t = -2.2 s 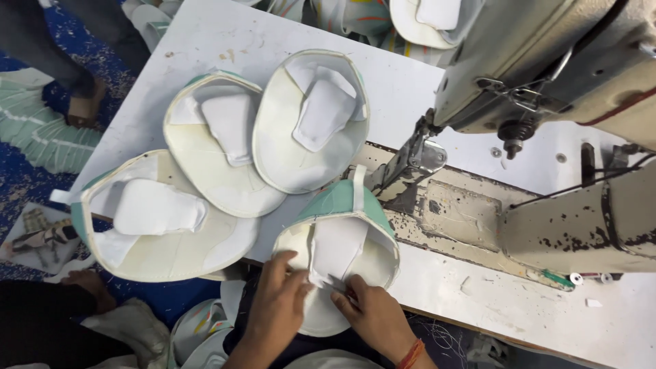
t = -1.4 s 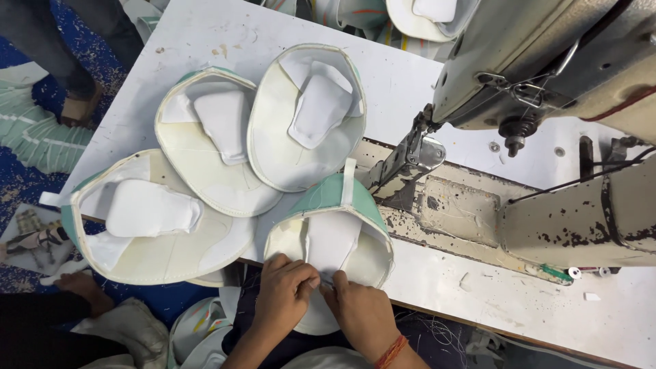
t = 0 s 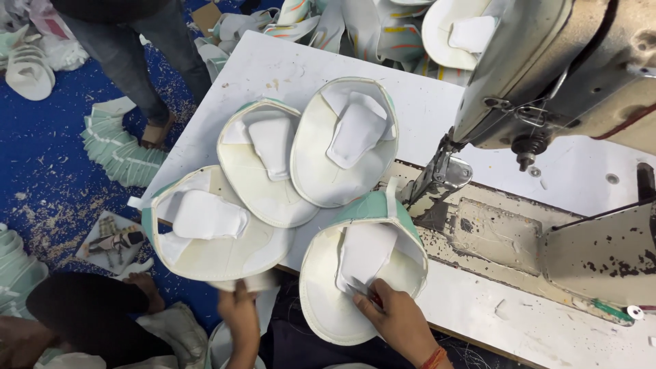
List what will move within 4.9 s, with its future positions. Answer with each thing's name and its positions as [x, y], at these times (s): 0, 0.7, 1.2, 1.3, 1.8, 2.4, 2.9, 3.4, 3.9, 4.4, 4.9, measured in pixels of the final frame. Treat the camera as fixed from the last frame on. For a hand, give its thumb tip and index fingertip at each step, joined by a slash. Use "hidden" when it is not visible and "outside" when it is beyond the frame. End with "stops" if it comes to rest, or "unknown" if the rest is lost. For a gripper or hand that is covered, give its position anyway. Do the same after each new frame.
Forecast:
mint and white shoe upper: [364, 266] [363, 270] [361, 271] [362, 270] [369, 274] [411, 286] [409, 288] [407, 295] [399, 297] stops
red-handled thread snips: [361, 290] [365, 291] [367, 291] [367, 291] [373, 296] [484, 315] [489, 312] [500, 350] [456, 326] [446, 309] [481, 314]
mint shoe upper with yellowish lining: [244, 283] [247, 212] [250, 202] [255, 202] stops
mint and white shoe upper: [213, 225] [282, 145] [278, 120] stops
mint and white shoe upper: [264, 162] [311, 114] [321, 90] stops
mint and white shoe upper: [344, 141] [376, 89] [388, 57] stops
left hand: [247, 278]/[245, 273] [315, 195]/[310, 179] [326, 176]/[331, 155] [331, 172]/[336, 154] [315, 255]/[314, 240] [368, 271]/[364, 253] [403, 294]/[417, 279] [465, 308]/[472, 298] [430, 284]/[425, 290] [431, 290]/[424, 296] [358, 256]/[354, 253]
right hand: [357, 298]/[376, 304] [358, 299]/[375, 304] [357, 300]/[372, 303] [357, 300]/[372, 303] [364, 304]/[375, 300] [458, 305]/[476, 307] [474, 300]/[472, 304] [480, 336]/[477, 343] [455, 337]/[471, 322] [446, 319]/[465, 312] [465, 314]/[483, 310]

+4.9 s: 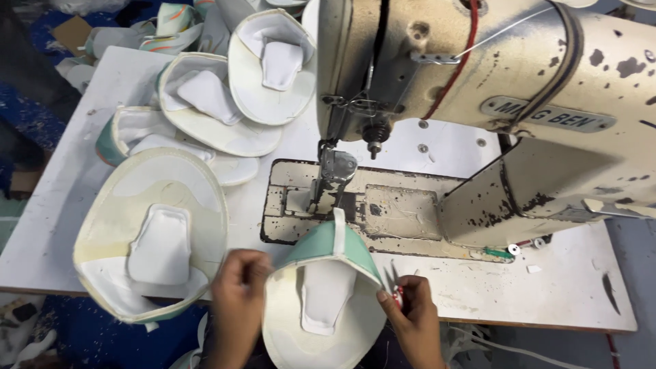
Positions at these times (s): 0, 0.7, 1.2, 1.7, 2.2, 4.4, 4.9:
mint and white shoe upper: [324, 297] [334, 292] [323, 286] [292, 282] [296, 273] hidden hidden
red-handled thread snips: [396, 290] [402, 281] [406, 283] [394, 259] [384, 264] [372, 280] [396, 266]
left hand: [272, 264]/[269, 262] [297, 275]/[303, 252] [307, 245]/[307, 227] [274, 214]/[287, 208] [283, 248]/[291, 240] unknown
right hand: [382, 293]/[397, 285] [384, 281]/[395, 278] [389, 283]/[395, 276] [365, 267]/[378, 258] [354, 268]/[367, 263] [358, 282]/[373, 275] [386, 272]/[386, 278]

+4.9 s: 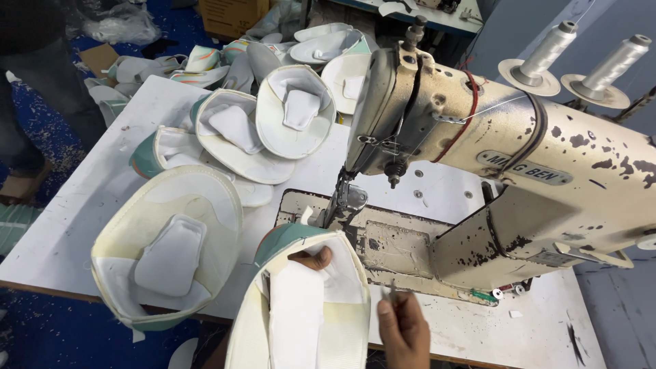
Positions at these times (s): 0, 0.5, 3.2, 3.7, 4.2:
mint and white shoe upper: hidden [345, 315] [280, 314] [314, 304] [343, 295]
red-handled thread snips: [393, 297] [393, 286] [375, 324] [401, 342] [425, 359]
right hand: [383, 302]/[383, 308] [373, 288]/[385, 288] [376, 328]/[366, 324] [421, 318]/[409, 333] [402, 339]/[405, 337]

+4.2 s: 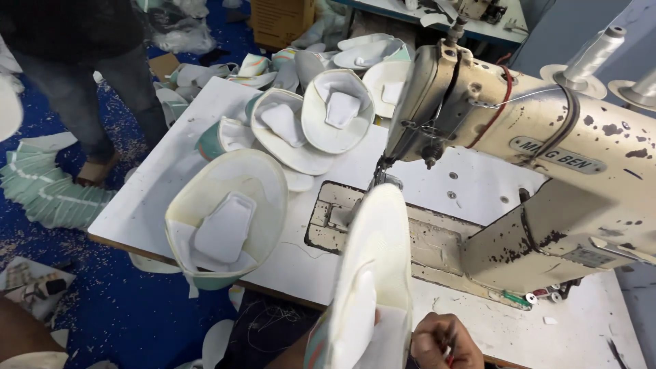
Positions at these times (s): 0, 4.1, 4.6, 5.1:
red-handled thread snips: [448, 356] [401, 311] [365, 316] [366, 321]
right hand: [426, 334]/[428, 333] [382, 307]/[378, 314] [348, 319]/[346, 327] [352, 326]/[349, 331]

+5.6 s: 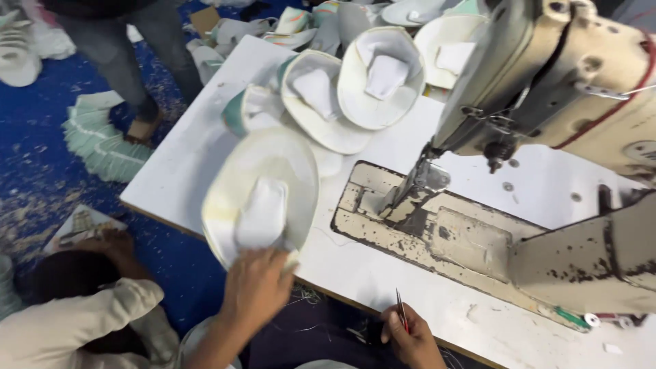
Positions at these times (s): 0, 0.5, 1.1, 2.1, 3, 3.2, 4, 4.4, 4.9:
red-handled thread snips: [403, 314] [418, 296] [463, 315] [402, 302] [394, 297] [396, 292] [400, 294] [400, 292] [396, 282]
mint shoe upper with yellowish lining: [261, 200] [340, 278] [408, 276] [432, 277] stops
mint and white shoe upper: [272, 121] [333, 186] [335, 206] stops
mint and white shoe upper: [320, 100] [346, 143] [343, 136] stops
mint and white shoe upper: [380, 78] [387, 104] [380, 102] stops
left hand: [296, 270]/[287, 258] [355, 343]/[359, 301] [305, 282]/[310, 272] [382, 272]/[380, 269] [382, 269]/[379, 271] [380, 272]/[378, 274] [368, 284]/[385, 264] [375, 280]/[383, 265] [379, 274]/[382, 266]
right hand: [391, 314]/[386, 318] [408, 296]/[395, 295] [450, 320]/[457, 296] [399, 320]/[413, 299] [390, 313]/[409, 302] [392, 306]/[409, 303] [394, 306]/[411, 303] [394, 303]/[411, 303] [393, 299]/[406, 303]

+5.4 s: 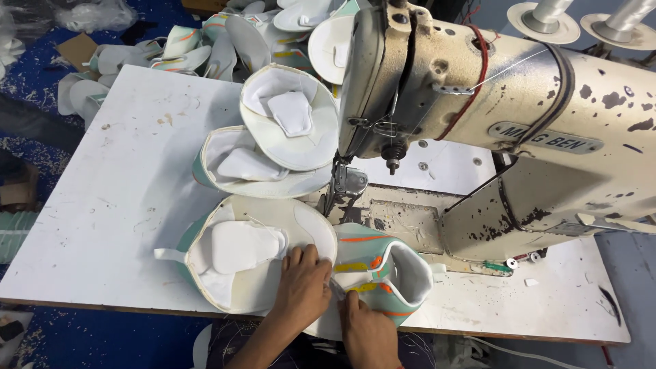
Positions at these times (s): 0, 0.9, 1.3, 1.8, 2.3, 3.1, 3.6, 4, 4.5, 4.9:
red-handled thread snips: [339, 291] [396, 304] [383, 310] [385, 305] [386, 305] [384, 305] [385, 308] [383, 309] [383, 309] [412, 304]
mint shoe upper with yellowish lining: [369, 277] [362, 282] [363, 282] [363, 283] [363, 281] [363, 284] [362, 283] [361, 280] [360, 282] [360, 286]
left hand: [324, 288]/[323, 280] [373, 296]/[378, 283] [374, 293]/[374, 288] [374, 290]/[374, 285] [358, 289]/[364, 282] [370, 306]/[369, 298] [370, 304]/[367, 294] [367, 303]/[365, 290] [366, 302]/[364, 289] [353, 304]/[354, 293]
right hand: [345, 307]/[353, 303] [385, 320]/[409, 303] [378, 326]/[397, 309] [385, 314]/[398, 312] [382, 318]/[397, 311] [384, 317]/[397, 314] [385, 323]/[395, 317] [379, 322]/[395, 311] [382, 318]/[393, 313] [396, 310]/[417, 300]

